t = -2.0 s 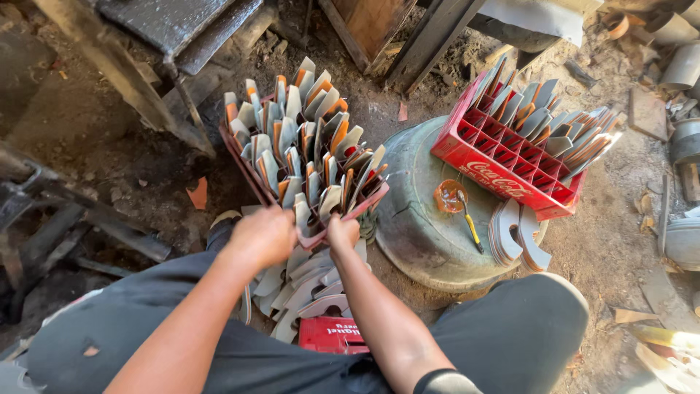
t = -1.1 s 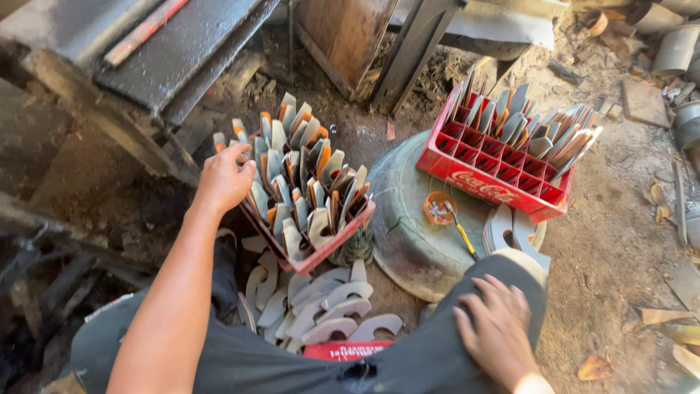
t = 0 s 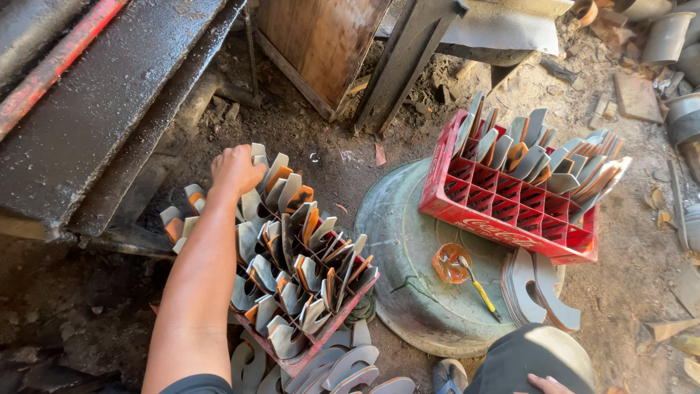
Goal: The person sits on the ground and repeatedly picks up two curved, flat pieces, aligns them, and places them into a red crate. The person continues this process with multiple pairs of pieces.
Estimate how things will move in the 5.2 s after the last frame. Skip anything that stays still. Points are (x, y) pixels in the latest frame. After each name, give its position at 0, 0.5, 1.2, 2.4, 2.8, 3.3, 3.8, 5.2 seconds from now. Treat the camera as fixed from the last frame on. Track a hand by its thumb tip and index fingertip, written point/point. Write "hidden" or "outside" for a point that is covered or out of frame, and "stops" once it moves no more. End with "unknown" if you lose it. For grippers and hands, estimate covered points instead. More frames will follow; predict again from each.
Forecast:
red crate full of curved pieces: (280, 265) (286, 270) (275, 280) (293, 287) stops
stack of gray and orange curved pieces: hidden hidden hidden (216, 252) (212, 253) (190, 246) (265, 368) (338, 380)
left hand: (258, 167)/(250, 162) (248, 149)/(254, 152) (183, 225)/(194, 248) (228, 265)/(218, 233) (222, 263)/(221, 237) (196, 254)/(192, 234) (247, 376)/(273, 310) (276, 321)/(294, 316)
right hand: (521, 393)/(516, 376) (330, 329)/(343, 309) (369, 276)/(362, 269) (392, 308)/(387, 283) (403, 306)/(396, 285) (391, 308)/(386, 286) outside/(294, 390) (387, 379)/(379, 373)

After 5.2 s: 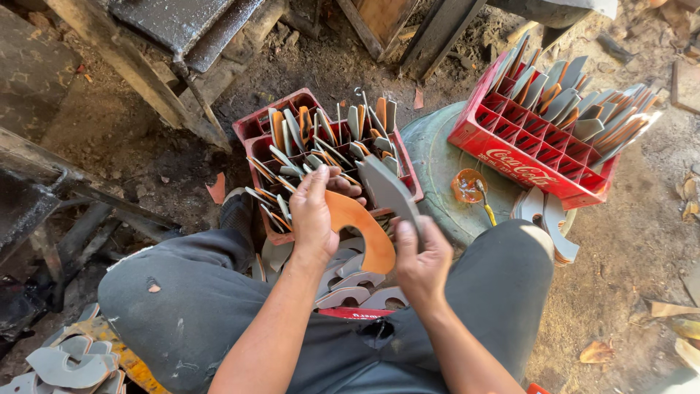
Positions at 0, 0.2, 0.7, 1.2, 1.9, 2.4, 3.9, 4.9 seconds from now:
stack of gray and orange curved pieces: (362, 221) (360, 220) (359, 219) (349, 212) (349, 224) (350, 218) (367, 205) (356, 251)
left hand: (322, 169)/(334, 173) (310, 163)/(331, 170) (329, 168)/(347, 172) (326, 171)/(335, 162) (324, 170)/(334, 169) (315, 169)/(324, 169) (344, 188)/(342, 177) (343, 205)/(343, 248)
right hand: (402, 222)/(395, 220) (405, 227)/(418, 213) (358, 241)/(372, 206) (367, 250)/(372, 219) (373, 279)/(366, 236) (365, 263)/(374, 228) (383, 220)/(389, 218) (357, 237)/(351, 251)

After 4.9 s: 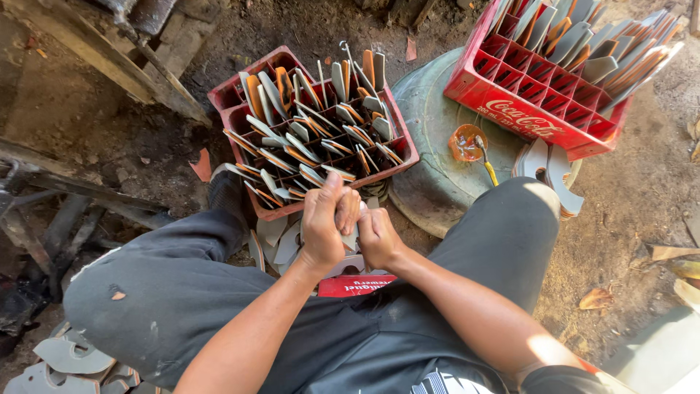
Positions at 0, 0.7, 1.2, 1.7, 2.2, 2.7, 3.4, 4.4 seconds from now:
stack of gray and orange curved pieces: (350, 224) (327, 246) (334, 225) stops
stack of gray and orange curved pieces: (254, 96) (254, 96) (256, 95) (258, 102) (257, 101) (264, 81) (313, 167) (339, 179)
left hand: (330, 179)/(334, 224) (214, 115)/(201, 105) (274, 111)/(248, 63) (266, 111)/(266, 93) (264, 101)/(261, 82) (254, 53)/(264, 49) (263, 124)/(300, 117) (275, 142)/(308, 143)
right hand: (350, 210)/(346, 224) (341, 240)/(343, 229) (356, 245)/(358, 236) (354, 246)/(356, 238) (354, 244)/(356, 236) (324, 173)/(332, 137) (348, 203)/(343, 184) (372, 191)/(372, 181)

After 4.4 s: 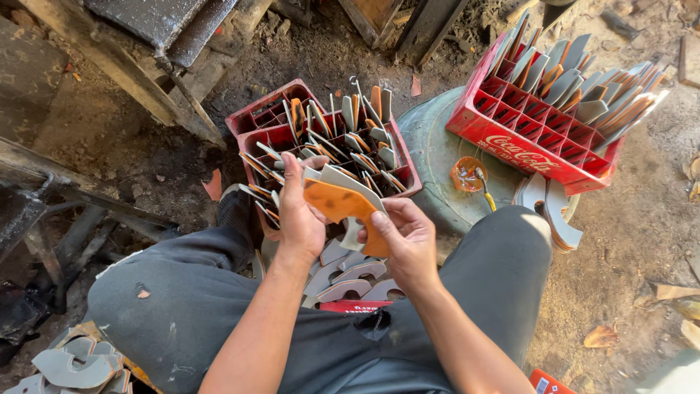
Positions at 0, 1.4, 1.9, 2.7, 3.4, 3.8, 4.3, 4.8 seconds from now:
stack of gray and orange curved pieces: (346, 201) (341, 206) (337, 206) (333, 222) (332, 221) (343, 208) (366, 236) (341, 234)
left hand: (287, 164)/(318, 167) (307, 166)/(323, 178) (302, 168)/(316, 153) (308, 167)/(324, 162) (307, 167)/(320, 163) (335, 177)/(342, 173) (288, 160)/(340, 172) (298, 181)/(312, 216)
right hand: (376, 214)/(376, 205) (347, 223)/(361, 188) (344, 235)/(349, 216) (356, 280)/(344, 229) (355, 272)/(348, 237) (339, 219)/(347, 208) (364, 222)/(365, 227) (362, 217)/(362, 248)

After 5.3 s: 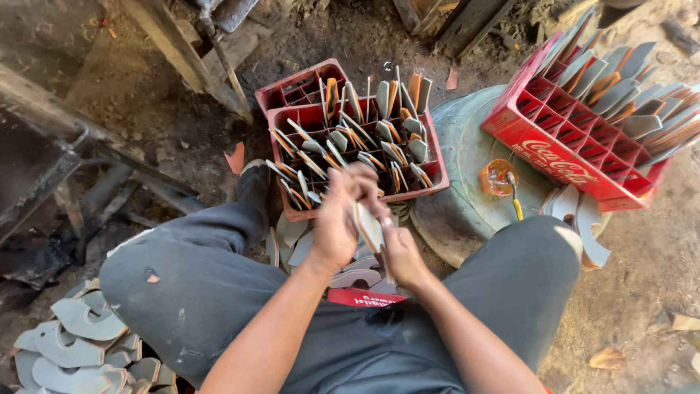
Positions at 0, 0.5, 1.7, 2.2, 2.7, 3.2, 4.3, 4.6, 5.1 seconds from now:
stack of gray and orange curved pieces: (370, 228) (357, 248) (357, 246) (366, 237) stops
stack of gray and orange curved pieces: (330, 97) (330, 97) (330, 97) (331, 94) (335, 94) (332, 97) (403, 149) (398, 178) (385, 185)
left hand: (333, 173)/(355, 208) (320, 179)/(337, 222) (312, 110)/(297, 93) (341, 109)/(332, 76) (344, 112)/(340, 85) (339, 116)/(338, 87) (396, 117)/(388, 126) (337, 126)/(368, 136) (317, 144)/(336, 142)
right hand: (387, 222)/(377, 253) (368, 234)/(359, 259) (380, 246)/(378, 236) (376, 253)/(373, 246) (373, 255)/(370, 247) (373, 252)/(372, 246) (403, 181)/(404, 168) (405, 210)/(403, 200) (423, 205)/(413, 200)

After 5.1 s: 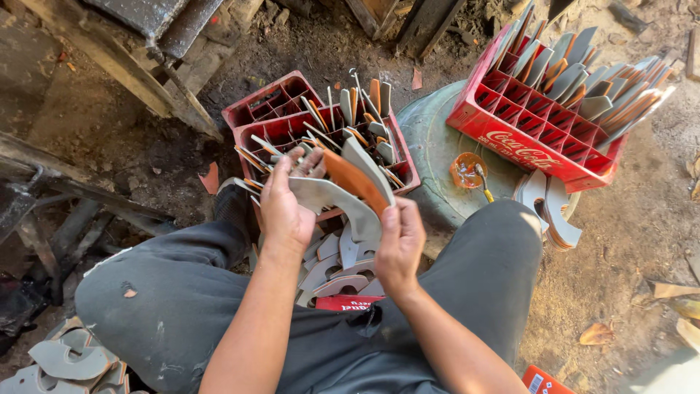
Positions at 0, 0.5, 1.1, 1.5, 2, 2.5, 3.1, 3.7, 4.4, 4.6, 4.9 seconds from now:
stack of gray and orange curved pieces: (346, 192) (343, 195) (341, 206) (348, 212) (341, 210) (336, 211) (337, 197) (336, 203) (331, 214) (333, 215) (333, 207)
left hand: (281, 158)/(300, 153) (302, 159)/(316, 165) (302, 165)/(309, 163) (312, 161)/(311, 157) (265, 154)/(300, 162) (312, 164)/(314, 163) (328, 171)/(325, 155) (316, 168)/(328, 154) (310, 165)/(320, 165) (311, 167)/(322, 168) (312, 163)/(320, 162)
right hand: (389, 207)/(380, 203) (380, 207)/(363, 211) (373, 210)/(359, 198) (373, 215)/(376, 209) (373, 219)/(383, 192) (345, 237)/(340, 217) (357, 228)/(352, 201) (354, 247)/(348, 209) (357, 269)/(345, 217) (362, 273)/(346, 220) (352, 248)/(347, 209)

